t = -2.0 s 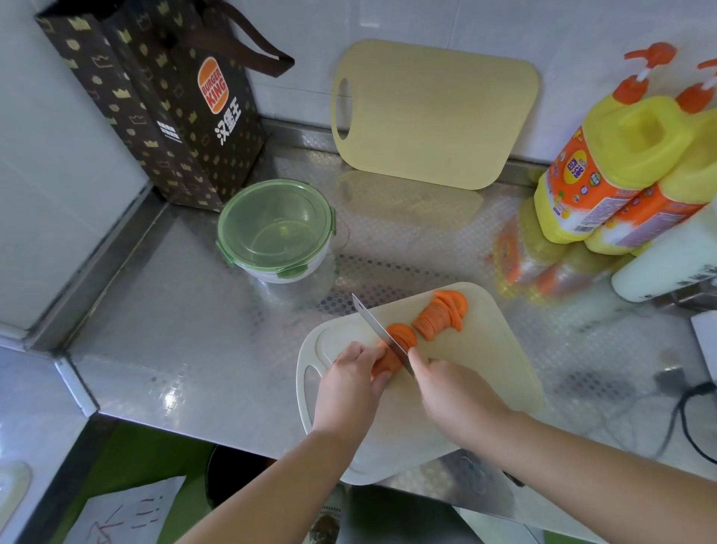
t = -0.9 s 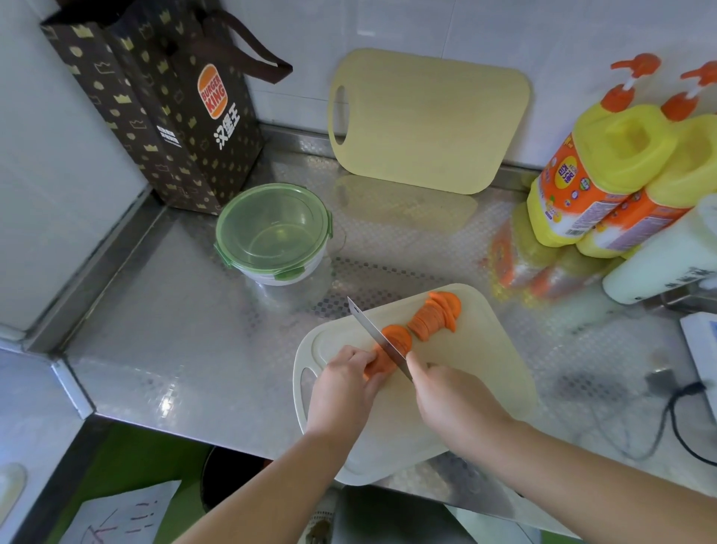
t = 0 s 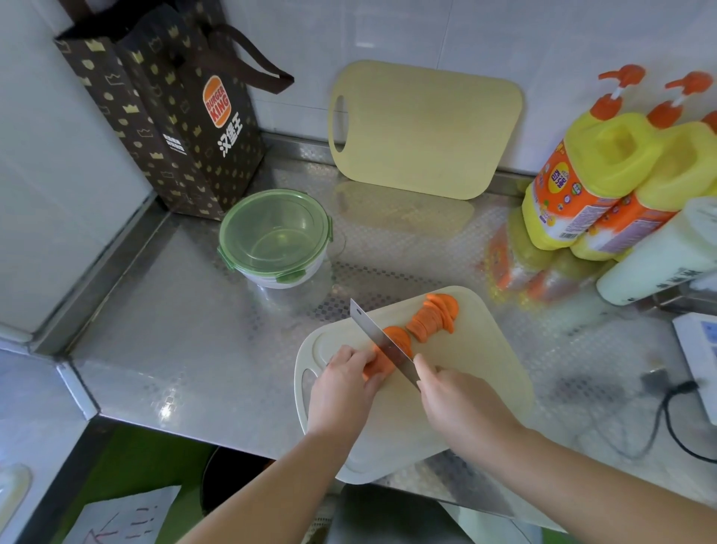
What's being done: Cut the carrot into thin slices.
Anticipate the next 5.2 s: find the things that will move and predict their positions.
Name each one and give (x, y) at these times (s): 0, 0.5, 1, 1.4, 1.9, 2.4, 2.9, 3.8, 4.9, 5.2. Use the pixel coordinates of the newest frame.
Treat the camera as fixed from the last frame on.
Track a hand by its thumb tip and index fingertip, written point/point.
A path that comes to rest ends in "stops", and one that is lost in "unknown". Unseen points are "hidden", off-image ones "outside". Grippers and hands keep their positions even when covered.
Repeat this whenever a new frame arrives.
left hand: (383, 363)/(379, 351) (385, 362)/(380, 353) (384, 365)/(379, 355) (386, 362)/(378, 358) (385, 363)/(380, 357) (382, 366)/(376, 355) (384, 364)/(379, 364) (380, 366)/(376, 358) (380, 366)/(379, 366) (381, 369)/(376, 359)

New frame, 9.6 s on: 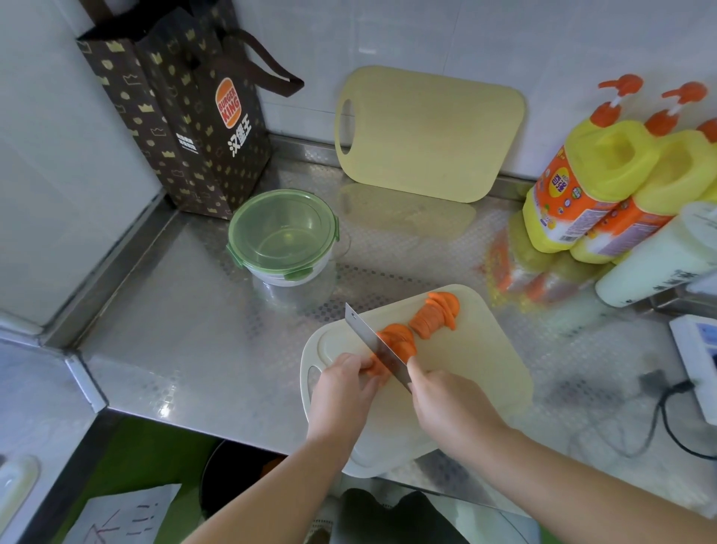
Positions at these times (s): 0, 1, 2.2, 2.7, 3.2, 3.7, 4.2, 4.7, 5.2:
right hand: (419, 373)/(406, 342) (417, 374)/(405, 340) (417, 376)/(405, 345) (421, 382)/(400, 343) (414, 373)/(405, 349) (415, 380)/(399, 346) (410, 374)/(405, 360) stops

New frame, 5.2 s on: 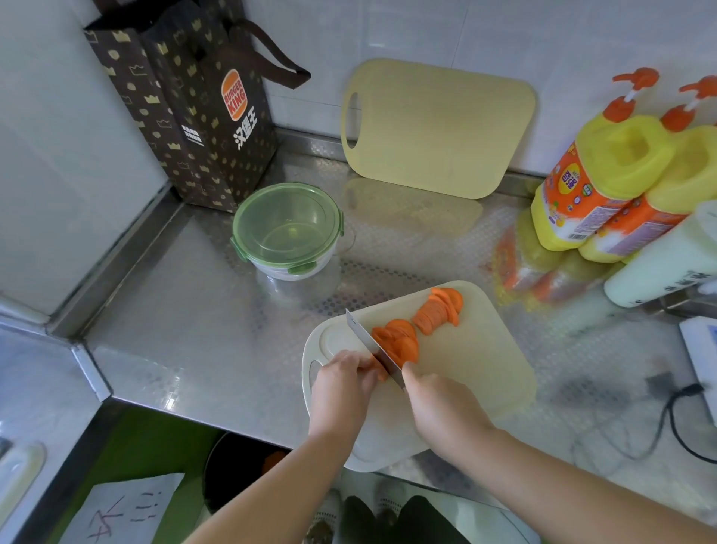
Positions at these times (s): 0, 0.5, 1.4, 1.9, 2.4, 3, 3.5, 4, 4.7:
left hand: (376, 367)/(379, 368) (377, 367)/(383, 366) (372, 365)/(377, 365) (372, 366)/(378, 368) (370, 365)/(377, 363) (370, 365)/(379, 370) (364, 363)/(374, 361) stops
right hand: (423, 380)/(404, 351) (416, 374)/(404, 341) (424, 385)/(402, 344) (412, 371)/(404, 348) (418, 382)/(402, 347) (411, 375)/(402, 350) (409, 377)/(399, 350) (415, 381)/(394, 347) (400, 368)/(398, 356)

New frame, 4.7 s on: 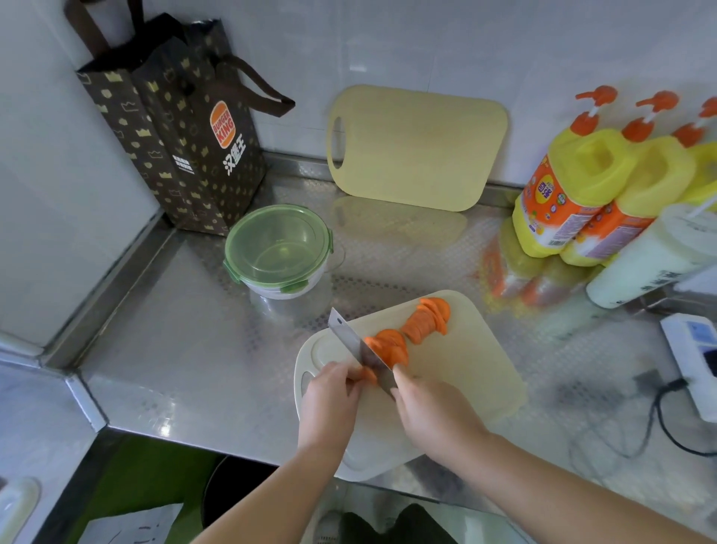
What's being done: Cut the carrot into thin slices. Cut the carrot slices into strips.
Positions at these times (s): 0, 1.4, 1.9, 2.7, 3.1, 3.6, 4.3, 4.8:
kitchen knife with black handle: (371, 359) (395, 402) (418, 391) (482, 313) (472, 323) (480, 338) stops
orange carrot piece: (384, 352) (386, 357) (385, 353) (387, 369) (387, 362) (383, 362) (376, 362) (375, 361)
left hand: (355, 376)/(368, 374) (368, 371)/(392, 381) (358, 352)/(373, 359) (399, 352)/(408, 332) (381, 347)/(397, 342) (369, 352)/(381, 350) (347, 341)/(371, 338) (360, 344)/(374, 342)
right hand: (393, 381)/(391, 369) (456, 428)/(421, 405) (476, 424)/(441, 402) (499, 367)/(495, 322) (466, 354)/(476, 335) (400, 368)/(406, 365) (392, 349)/(392, 347) (391, 357)/(391, 355)

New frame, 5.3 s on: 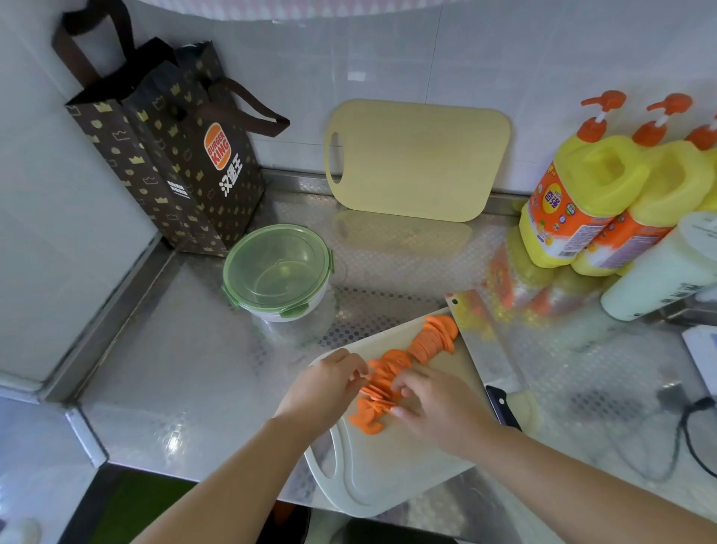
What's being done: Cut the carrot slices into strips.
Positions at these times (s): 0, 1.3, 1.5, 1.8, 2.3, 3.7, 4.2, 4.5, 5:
orange carrot piece: (381, 387) (379, 379) (375, 374) (374, 374) (365, 367) (356, 360) (372, 357) stops
left hand: (367, 372)/(368, 366) (371, 396)/(360, 348) (364, 385)/(356, 343) (357, 387)/(352, 347) (345, 385)/(344, 368) (330, 380)/(324, 378) (309, 407)/(299, 401) (377, 434)/(372, 421) (385, 405)/(395, 397)
right hand: (390, 400)/(390, 385) (410, 369)/(390, 336) (391, 366)/(382, 334) (377, 416)/(380, 380) (375, 379)/(380, 367) (364, 399)/(358, 377) (333, 399)/(335, 391) (393, 419)/(403, 413) (405, 413)/(413, 409)

